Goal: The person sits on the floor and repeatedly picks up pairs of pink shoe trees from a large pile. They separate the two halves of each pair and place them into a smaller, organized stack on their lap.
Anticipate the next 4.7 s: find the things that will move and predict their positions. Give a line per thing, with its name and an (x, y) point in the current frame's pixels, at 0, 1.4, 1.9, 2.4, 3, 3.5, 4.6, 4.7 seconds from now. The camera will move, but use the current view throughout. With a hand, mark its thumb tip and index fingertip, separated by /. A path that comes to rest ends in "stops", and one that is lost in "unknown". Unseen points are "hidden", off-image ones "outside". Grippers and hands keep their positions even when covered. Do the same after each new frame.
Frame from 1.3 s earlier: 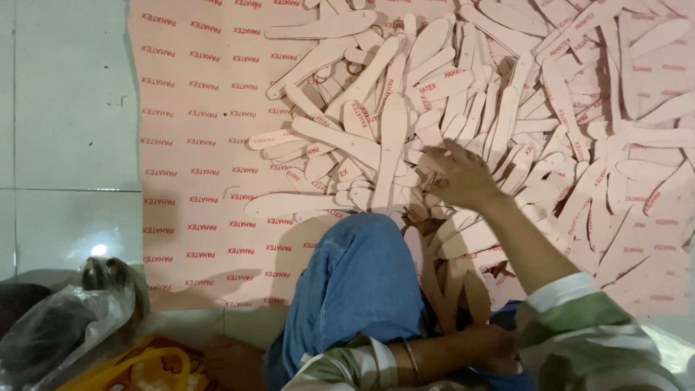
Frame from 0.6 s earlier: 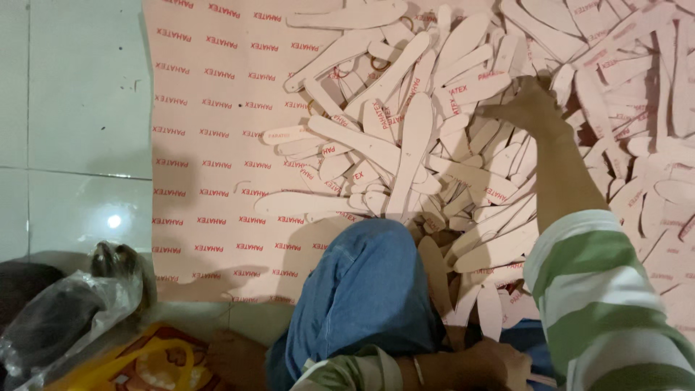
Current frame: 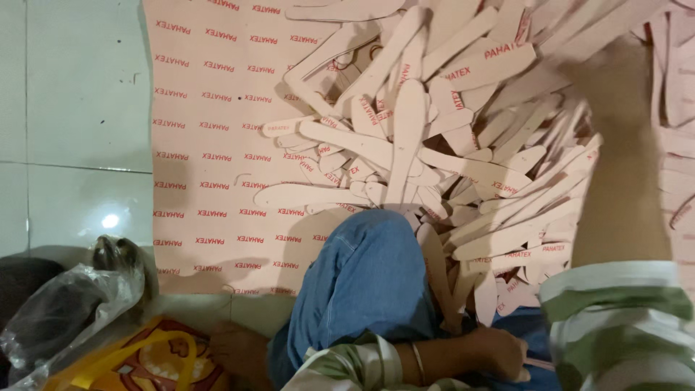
stack of pink insole-shaped pieces: (536, 363) hidden (528, 380) hidden hidden hidden (553, 363) (553, 368)
handful of pink insole-shaped pieces: (592, 38) (496, 179) (475, 207) (475, 207) hidden hidden hidden hidden
pink insole-shaped piece: hidden hidden hidden hidden (489, 162) hidden outside outside
left hand: (525, 378)/(519, 358) (520, 390)/(514, 383) outside/(518, 375) (515, 387)/(516, 370) (517, 390)/(514, 373) (526, 389)/(521, 369) (537, 323)/(588, 357) (544, 334)/(576, 355)
right hand: (557, 65)/(568, 36) (519, 232)/(545, 202) (489, 352)/(496, 284) (493, 352)/(503, 278) (497, 191)/(504, 178) (493, 195)/(506, 177) outside outside

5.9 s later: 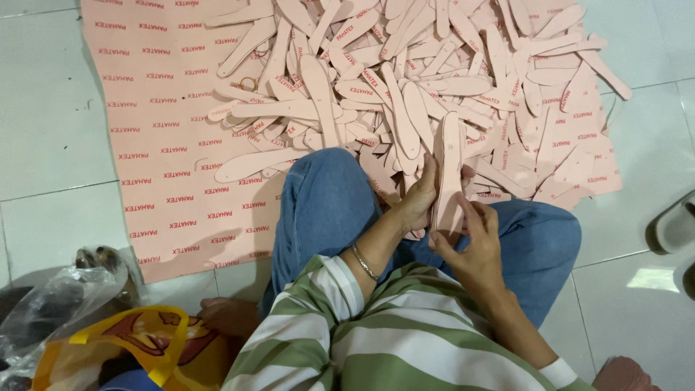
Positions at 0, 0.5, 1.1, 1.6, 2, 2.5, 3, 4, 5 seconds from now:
stack of pink insole-shaped pieces: (447, 179) (449, 182) (461, 244) (475, 247) (438, 171) (374, 142) (376, 137) (435, 163) (406, 155)
pink insole-shaped piece: hidden hidden hidden hidden hidden hidden hidden (469, 176) (434, 158)
left hand: (426, 152)/(470, 171) (431, 157)/(470, 181) (482, 213)/(483, 254) (491, 226)/(495, 266) (452, 153)/(454, 174) (378, 117)/(384, 125) (384, 115)/(387, 121) (459, 172)/(462, 171) (432, 156)/(427, 153)
right hand: (433, 238)/(461, 196) (431, 241)/(457, 201) (511, 216)/(528, 183) (505, 231)/(518, 216) (498, 201)/(523, 161) (441, 198)/(443, 163) (465, 130)/(480, 103) (502, 136)/(491, 128) (447, 158)/(445, 149)

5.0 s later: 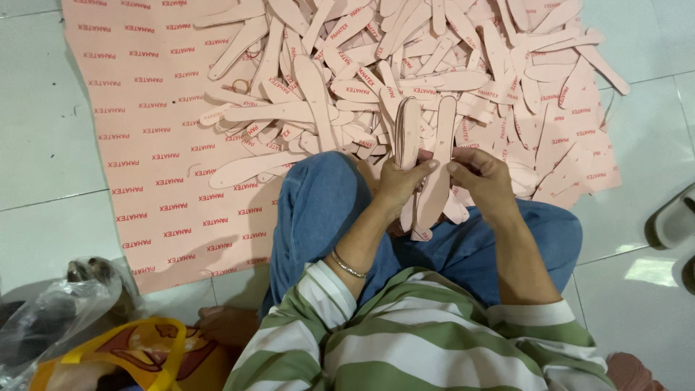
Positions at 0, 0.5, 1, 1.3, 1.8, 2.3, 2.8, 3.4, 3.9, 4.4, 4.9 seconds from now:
stack of pink insole-shaped pieces: (408, 163) (415, 165) (405, 157) (390, 148) (366, 151) (363, 150) (359, 146) (358, 143) (356, 144) (360, 144) (406, 155)
pink insole-shaped piece: (438, 165) (421, 169) hidden hidden hidden hidden hidden hidden hidden hidden hidden
handful of pink insole-shaped pieces: hidden hidden hidden (410, 117) (409, 116) (423, 106) (492, 72) (422, 63) hidden hidden hidden
pair of pink insole-shaped pieces: hidden hidden hidden hidden hidden hidden hidden (469, 147) (514, 123) (504, 135) (447, 155)
left hand: (435, 164)/(430, 161) (418, 149)/(434, 157) (411, 142)/(422, 152) (394, 138)/(416, 149) (364, 129)/(378, 144) (362, 124)/(375, 139) (358, 121)/(371, 135) (356, 118)/(369, 131) (355, 120)/(368, 135) (361, 117)/(372, 132) (431, 138)/(434, 147)
right hand: (452, 166)/(449, 156) (436, 178)/(432, 166) (416, 180)/(422, 157) (401, 195)/(414, 164) (409, 171)/(421, 147) (459, 148)/(461, 134) (544, 111)/(547, 104) (409, 187)/(398, 163) (519, 118)/(527, 109) (532, 120)/(520, 110) (458, 187)/(462, 184)

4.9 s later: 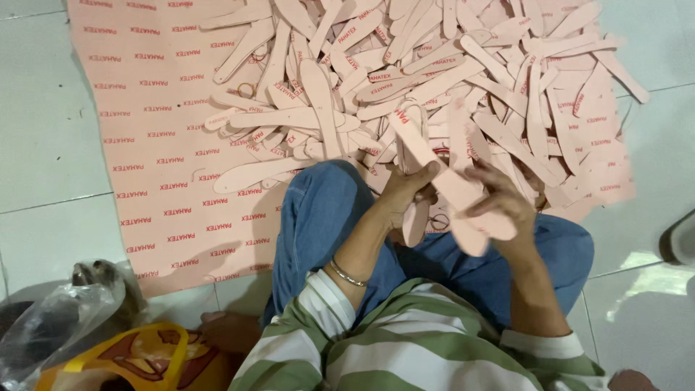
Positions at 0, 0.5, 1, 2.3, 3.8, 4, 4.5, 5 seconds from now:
stack of pink insole-shaped pieces: (413, 179) (403, 172) (420, 189) (411, 185) (402, 179) (402, 179) (415, 188) (427, 197)
pair of pink insole-shaped pieces: (456, 179) (442, 160) (476, 178) (457, 186) (435, 181) (435, 181) (430, 191) (434, 195)
left hand: (439, 163)/(442, 172) (430, 170)/(428, 167) (452, 191)/(450, 186) (445, 187)/(438, 184) (433, 177)/(425, 176) (434, 177)/(427, 177) (446, 187)/(447, 183) (451, 199)/(455, 199)
right hand: (467, 217)/(471, 215) (452, 254)/(446, 202) (463, 220)/(464, 197) (460, 222)/(461, 201) (449, 213)/(446, 202) (451, 213)/(447, 203) (440, 225)/(439, 217) (435, 220)/(429, 206)

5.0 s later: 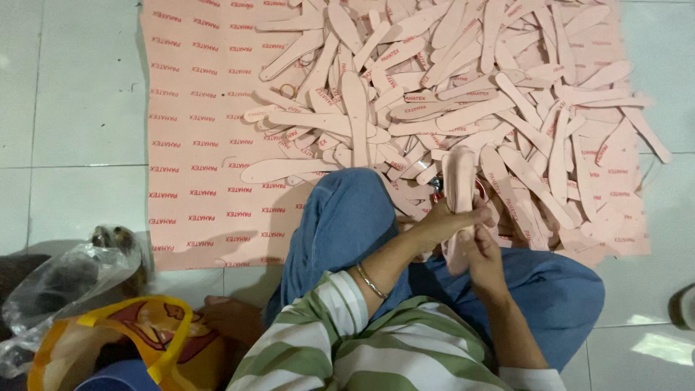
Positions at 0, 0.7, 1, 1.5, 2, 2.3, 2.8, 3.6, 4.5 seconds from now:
stack of pink insole-shaped pieces: (458, 209) (439, 195) (449, 183) (406, 155) (408, 135) (412, 134) (413, 135) (481, 223) outside
large bunch of pink insole-shaped pieces: hidden hidden hidden (428, 76) (428, 58) (433, 63) (434, 68) (571, 77) (542, 174)
left hand: (484, 211)/(486, 213) (448, 171)/(431, 160) (452, 169)/(420, 149) (408, 125)/(414, 134) (413, 111)/(415, 120) (419, 112)/(421, 120) (420, 115)/(425, 122) (496, 233)/(507, 224) outside
right hand: (462, 232)/(457, 219) (443, 218)/(455, 210) (450, 208)/(451, 195) (446, 149)/(444, 135) (431, 100)/(427, 53) (437, 92)/(433, 51) (438, 76)/(428, 48) (596, 59)/(615, 23) (519, 262)/(557, 232)

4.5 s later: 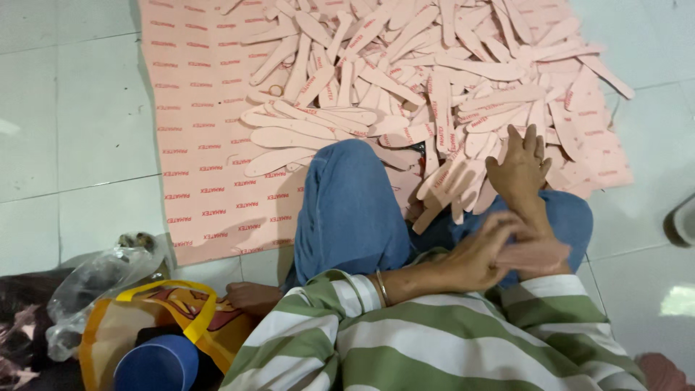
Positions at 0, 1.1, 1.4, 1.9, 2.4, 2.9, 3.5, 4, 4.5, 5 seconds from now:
stack of pink insole-shaped pieces: (530, 256) (469, 200) (491, 199) (477, 202) (469, 203) (476, 193) (475, 205) (455, 201) (450, 197) (472, 186)
left hand: (509, 262)/(530, 227) (483, 211)/(481, 203) (498, 223)/(500, 207) (492, 203)/(489, 204) (471, 184)/(488, 180) (491, 205)/(504, 202) (495, 209)/(508, 218) (466, 175)/(468, 189) (431, 156)/(454, 169) (470, 175)/(484, 173)
right hand: (488, 162)/(513, 127) (476, 172)/(481, 159) (488, 194)/(508, 163) (504, 196)/(555, 147) outside (466, 238)/(492, 209) (467, 235)/(479, 229) (458, 240)/(474, 231) (456, 236)/(461, 218) (465, 223)/(493, 203)

